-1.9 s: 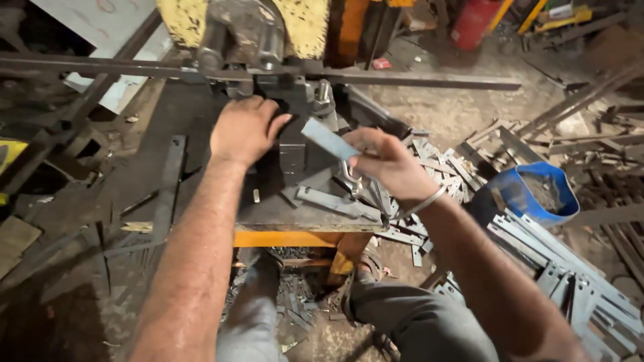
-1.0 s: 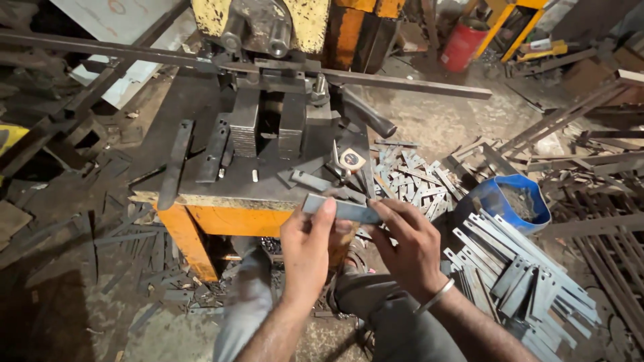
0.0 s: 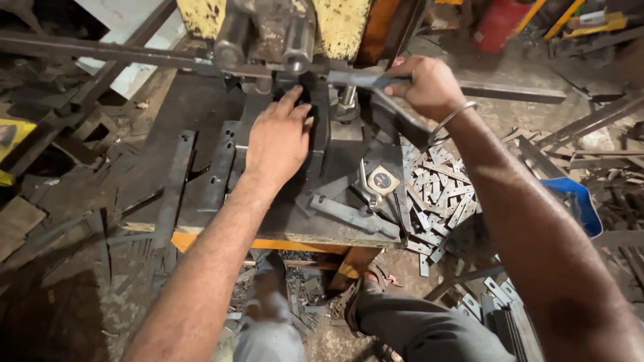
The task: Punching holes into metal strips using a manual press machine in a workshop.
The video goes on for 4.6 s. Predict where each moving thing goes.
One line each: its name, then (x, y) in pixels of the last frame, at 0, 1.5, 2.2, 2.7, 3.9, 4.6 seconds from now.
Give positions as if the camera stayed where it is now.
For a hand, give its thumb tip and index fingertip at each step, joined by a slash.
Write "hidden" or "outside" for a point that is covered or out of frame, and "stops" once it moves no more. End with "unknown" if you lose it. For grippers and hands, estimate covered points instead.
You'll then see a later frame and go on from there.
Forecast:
flat grey metal strip: (364, 79) (319, 80) (318, 86) (323, 92) outside (633, 356)
left hand: (309, 125)/(307, 109) (297, 120)/(294, 116) (317, 177)/(305, 168) (321, 164)/(309, 155) (566, 350)/(569, 353) (554, 356)/(540, 334)
right hand: (387, 92)/(384, 79) (336, 82)/(338, 56) (337, 84)/(352, 64) (338, 89)/(343, 67) outside (591, 342)/(590, 341)

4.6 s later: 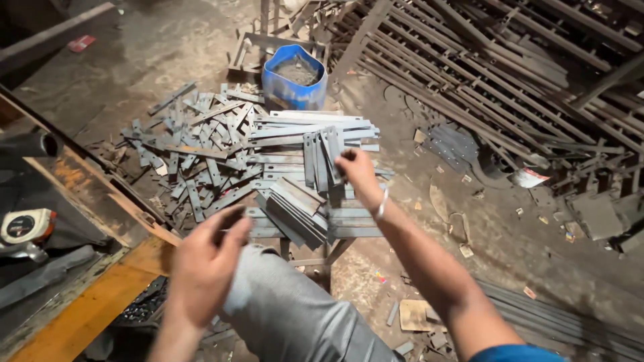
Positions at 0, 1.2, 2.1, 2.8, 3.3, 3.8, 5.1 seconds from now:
flat grey metal strip: (333, 153) (315, 151) stops
flat grey metal strip: hidden (284, 198) (178, 211) outside outside outside outside
left hand: (245, 222)/(243, 209) (89, 305)/(108, 286) (121, 260)/(133, 241) outside outside outside outside
right hand: (337, 158)/(338, 157) (297, 213)/(296, 208) (199, 213)/(198, 205) outside outside outside outside

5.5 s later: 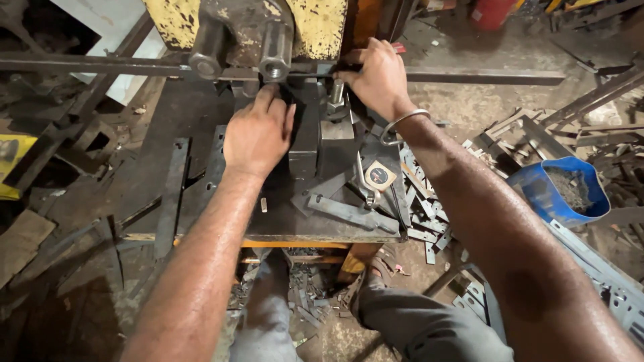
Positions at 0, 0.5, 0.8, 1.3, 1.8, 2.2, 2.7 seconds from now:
flat grey metal strip: (314, 69) (320, 67) (321, 66) (326, 65) (393, 102) (485, 272) (538, 328)
left hand: (293, 110)/(277, 111) (305, 111)/(286, 113) (306, 113)/(284, 120) (310, 114)/(286, 121) (315, 163)/(322, 169) (467, 260)/(469, 256) (531, 312)/(524, 314)
right hand: (337, 78)/(347, 61) (339, 76)/(355, 61) (341, 72)/(361, 54) (345, 74)/(352, 55) (424, 116)/(432, 106) (500, 308)/(529, 296) outside

